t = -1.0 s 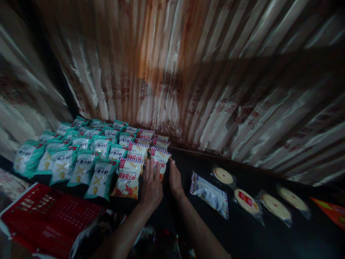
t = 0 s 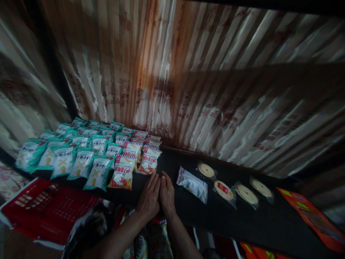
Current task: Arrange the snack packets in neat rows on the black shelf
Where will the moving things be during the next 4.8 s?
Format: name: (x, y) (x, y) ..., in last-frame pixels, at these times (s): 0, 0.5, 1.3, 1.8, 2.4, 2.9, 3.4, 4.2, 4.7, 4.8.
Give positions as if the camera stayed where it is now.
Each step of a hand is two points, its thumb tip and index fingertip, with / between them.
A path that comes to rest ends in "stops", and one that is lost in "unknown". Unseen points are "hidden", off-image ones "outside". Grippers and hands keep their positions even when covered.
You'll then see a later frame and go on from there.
white and orange snack packet with striped edges: hidden hidden (156, 245) (153, 247) outside outside outside outside stops
left hand: (157, 193)/(162, 178) (158, 225)/(161, 205) outside/(148, 245) outside/(146, 243) outside/(142, 245) (141, 256)/(138, 244) outside/(145, 250) (140, 256)/(139, 254) (138, 253)/(137, 253) (137, 252)/(136, 253)
right hand: (164, 177)/(161, 173) (159, 211)/(156, 200) (159, 258)/(158, 240) outside/(157, 239) outside/(156, 242) outside/(155, 242) outside/(156, 240) outside/(154, 242) outside/(153, 247) outside/(152, 247)

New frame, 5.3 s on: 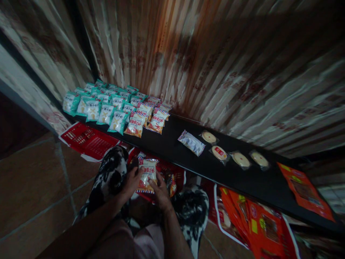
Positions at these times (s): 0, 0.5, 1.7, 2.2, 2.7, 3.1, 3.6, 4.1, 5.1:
left hand: (143, 168)/(143, 172) (148, 176)/(148, 168) (145, 171)/(146, 169) (144, 170)/(145, 168) (143, 171)/(140, 160) (142, 172)/(143, 161) (142, 171)/(141, 167) (141, 171)/(143, 171) (147, 173)/(147, 171)

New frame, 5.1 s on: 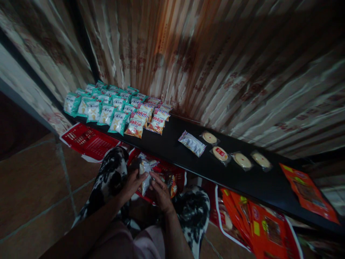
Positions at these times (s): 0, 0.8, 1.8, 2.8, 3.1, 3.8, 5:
white and orange snack packet with striped edges: (145, 176) (142, 179) (143, 179) (143, 183) (144, 184) (147, 186) (149, 184)
left hand: (147, 174)/(147, 172) (146, 175)/(145, 169) (145, 170)/(145, 168) (144, 169)/(146, 170) (145, 169)/(146, 170) (145, 169)/(148, 170) (152, 182)/(151, 175)

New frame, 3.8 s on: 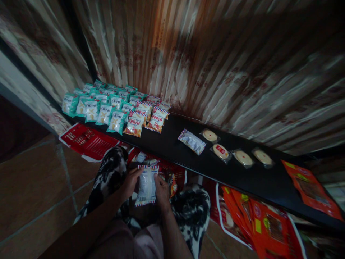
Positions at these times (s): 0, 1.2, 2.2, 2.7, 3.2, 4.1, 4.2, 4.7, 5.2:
white and orange snack packet with striped edges: (147, 185) (148, 183) (144, 172) (147, 174) (150, 175) stops
left hand: (144, 168)/(147, 169) (151, 181)/(151, 174) (146, 172)/(145, 167) (147, 172)/(147, 168) (146, 173)/(145, 170) (146, 176)/(146, 173) (145, 176)/(146, 173) (145, 174)/(144, 170) (147, 173)/(148, 172)
right hand: (156, 175)/(151, 180) (160, 174)/(153, 177) (154, 176)/(155, 173) (155, 177)/(154, 175) (155, 177)/(153, 174) (150, 180)/(148, 173) (150, 180)/(148, 173) (154, 178)/(150, 174) (154, 179)/(150, 174)

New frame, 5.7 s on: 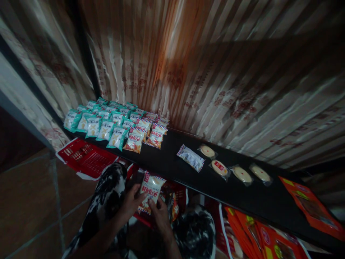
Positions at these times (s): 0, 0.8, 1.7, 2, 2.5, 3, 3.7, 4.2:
white and orange snack packet with striped edges: (150, 193) (152, 183) (153, 166) (154, 162) (155, 157) (156, 153) (156, 149) (155, 144)
left hand: (148, 193)/(145, 188) (145, 187)/(145, 180) (146, 170)/(146, 164) (148, 164)/(146, 160) (148, 160)/(148, 156) (147, 159)/(148, 154) (147, 159)/(148, 150) (147, 157)/(149, 149)
right hand: (150, 200)/(148, 194) (151, 190)/(149, 187) (152, 174)/(151, 170) (153, 167)/(153, 165) (154, 161)/(154, 160) (154, 157)/(155, 156) (155, 152)/(156, 152) (155, 150)/(156, 149)

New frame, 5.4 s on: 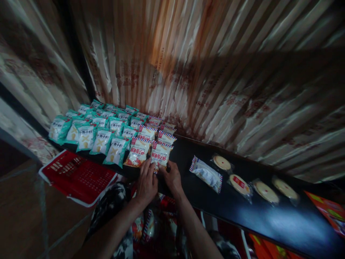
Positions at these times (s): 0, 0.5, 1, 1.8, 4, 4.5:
left hand: (153, 175)/(156, 164) (157, 170)/(158, 158) (159, 166)/(159, 155) (162, 161)/(158, 147) (162, 178)/(170, 170) (161, 176)/(168, 172)
right hand: (161, 165)/(163, 162) (177, 158)/(173, 154) (173, 154)/(169, 148) (176, 145)/(172, 139) unknown

